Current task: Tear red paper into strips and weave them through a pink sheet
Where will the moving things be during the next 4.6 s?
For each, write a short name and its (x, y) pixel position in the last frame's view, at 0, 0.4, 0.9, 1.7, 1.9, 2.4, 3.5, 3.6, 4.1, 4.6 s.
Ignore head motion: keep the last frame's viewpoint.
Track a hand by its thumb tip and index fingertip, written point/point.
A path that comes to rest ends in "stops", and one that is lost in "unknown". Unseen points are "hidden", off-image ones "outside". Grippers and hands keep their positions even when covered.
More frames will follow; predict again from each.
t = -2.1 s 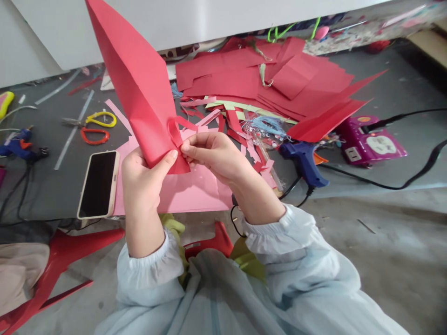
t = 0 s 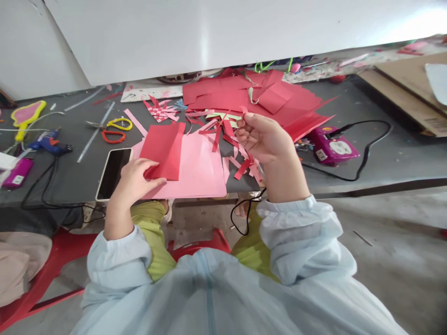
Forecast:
red paper strip: (235, 109) (250, 111) (233, 148) (218, 161) (217, 161) (221, 145) (222, 140) (220, 138) (220, 137) (225, 141)
left hand: (166, 179)/(159, 165) (188, 161)/(189, 163) (226, 141)/(241, 159) (225, 143)/(220, 145) (225, 149)/(217, 146) (221, 148)/(215, 145) (224, 146)/(217, 154) (220, 145)/(215, 151) (218, 151)/(218, 149) (223, 152)/(220, 152)
right hand: (238, 115)/(243, 120) (251, 122)/(256, 112) (240, 153)/(240, 148) (230, 185)/(228, 188) (230, 184)/(229, 185) (230, 126)/(231, 128) (235, 120)/(228, 119) (238, 116)/(228, 119) (226, 130)/(230, 133) (227, 133)/(234, 128)

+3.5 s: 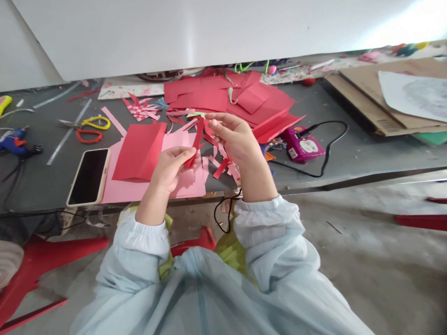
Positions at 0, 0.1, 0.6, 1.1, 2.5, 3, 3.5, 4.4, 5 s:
red paper strip: (198, 141) (196, 140) (197, 138) (202, 143) (203, 140) (207, 139) (209, 137) (208, 137) (205, 136)
left hand: (199, 147)/(195, 156) (196, 146)/(192, 153) (195, 152)/(196, 150) (200, 153)/(198, 153) (204, 153)/(201, 160) (205, 155)/(203, 163) (207, 154)/(204, 161) (202, 153)/(201, 161) (204, 153)/(199, 161)
right hand: (207, 122)/(204, 121) (209, 118)/(204, 121) (200, 132)/(207, 135) (201, 135)/(210, 130) (205, 133)/(207, 130) (213, 125)/(215, 123) (216, 120)/(219, 121) (216, 119)/(220, 119) (214, 118)/(216, 120)

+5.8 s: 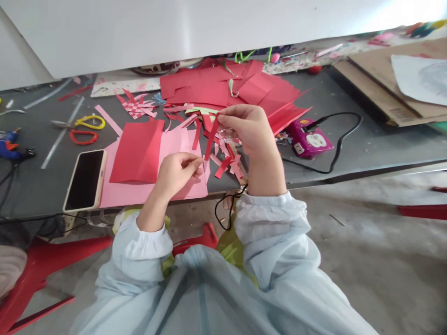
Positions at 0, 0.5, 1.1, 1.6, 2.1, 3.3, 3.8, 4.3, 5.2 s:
red paper strip: (211, 138) (220, 130) (199, 128) (183, 125) (177, 118) (175, 119) (173, 121) (188, 122) (182, 131)
left hand: (204, 158)/(202, 166) (185, 160)/(187, 158) (176, 148)/(179, 150) (172, 145)/(168, 141) (167, 129)/(165, 132) (159, 122)/(159, 113) (160, 124)/(160, 116) (156, 121)/(161, 119) (159, 120)/(163, 122)
right hand: (218, 120)/(219, 117) (230, 110)/(232, 109) (215, 116)/(215, 114) (196, 111)/(200, 112) (194, 111)/(200, 112) (193, 103)/(198, 110) (190, 116)/(197, 113) (205, 118)/(204, 113) (197, 152)/(197, 145)

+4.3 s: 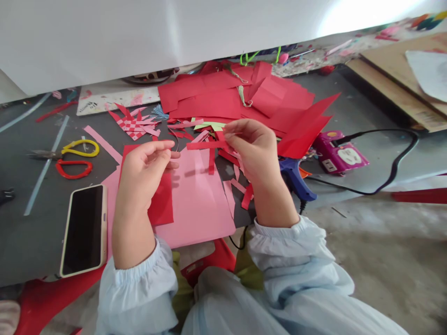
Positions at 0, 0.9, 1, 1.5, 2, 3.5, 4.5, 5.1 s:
red paper strip: (206, 145) (197, 154) stops
left hand: (171, 151)/(174, 145) (175, 149)/(177, 149) (171, 150)/(174, 148) (170, 159)/(175, 153) (181, 164)/(182, 160) (188, 148)/(189, 150) (188, 154)/(188, 162) (183, 152)/(179, 155)
right hand: (226, 139)/(224, 133) (214, 175)/(214, 167) (213, 176)/(213, 168) (217, 171)/(213, 174) (214, 172)/(213, 174) (196, 162)/(199, 168) (194, 171)/(207, 175) (203, 158)/(211, 163)

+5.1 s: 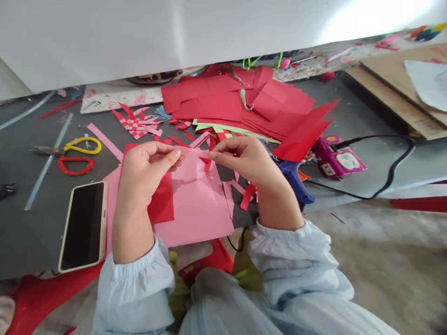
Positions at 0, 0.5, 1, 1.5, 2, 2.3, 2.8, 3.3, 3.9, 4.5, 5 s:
red paper strip: (183, 144) (183, 144) (187, 147) (191, 157) (192, 156) (203, 132) (244, 128) (263, 142) (233, 137) (214, 173) (205, 183)
pink paper strip: (193, 153) (184, 134) (171, 122) (172, 124) (174, 126) (174, 126) (174, 126) (176, 127) (177, 128) (144, 121) (124, 143)
left hand: (184, 151)/(180, 154) (166, 136)/(164, 137) (150, 126)/(149, 132) (153, 129)/(152, 133) (155, 130)/(154, 135) (155, 129)/(155, 135) (152, 130)/(153, 135) (155, 130)/(154, 136) (156, 131)/(156, 136) (120, 134)/(121, 133) (101, 142)/(97, 149)
right hand: (203, 157)/(212, 163) (221, 139)/(216, 141) (202, 157)/(207, 158) (207, 163)/(202, 159) (204, 161)/(203, 164) (225, 133)/(223, 149) (282, 114)/(276, 142) (289, 128)/(298, 149) (246, 135)/(248, 151) (237, 170)/(238, 180) (225, 181)/(241, 194)

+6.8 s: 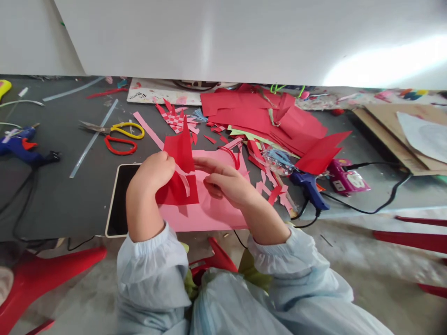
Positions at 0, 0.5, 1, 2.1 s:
folded red paper sheet: (180, 167) (185, 167) (218, 171) (187, 184)
pink paper strip: (183, 177) (175, 180) hidden (172, 142)
left hand: (168, 162)/(173, 170) (163, 166)/(164, 167) unknown
right hand: (208, 182)/(189, 161) (205, 167)/(194, 173) (241, 183)/(245, 175) (213, 202)/(204, 193)

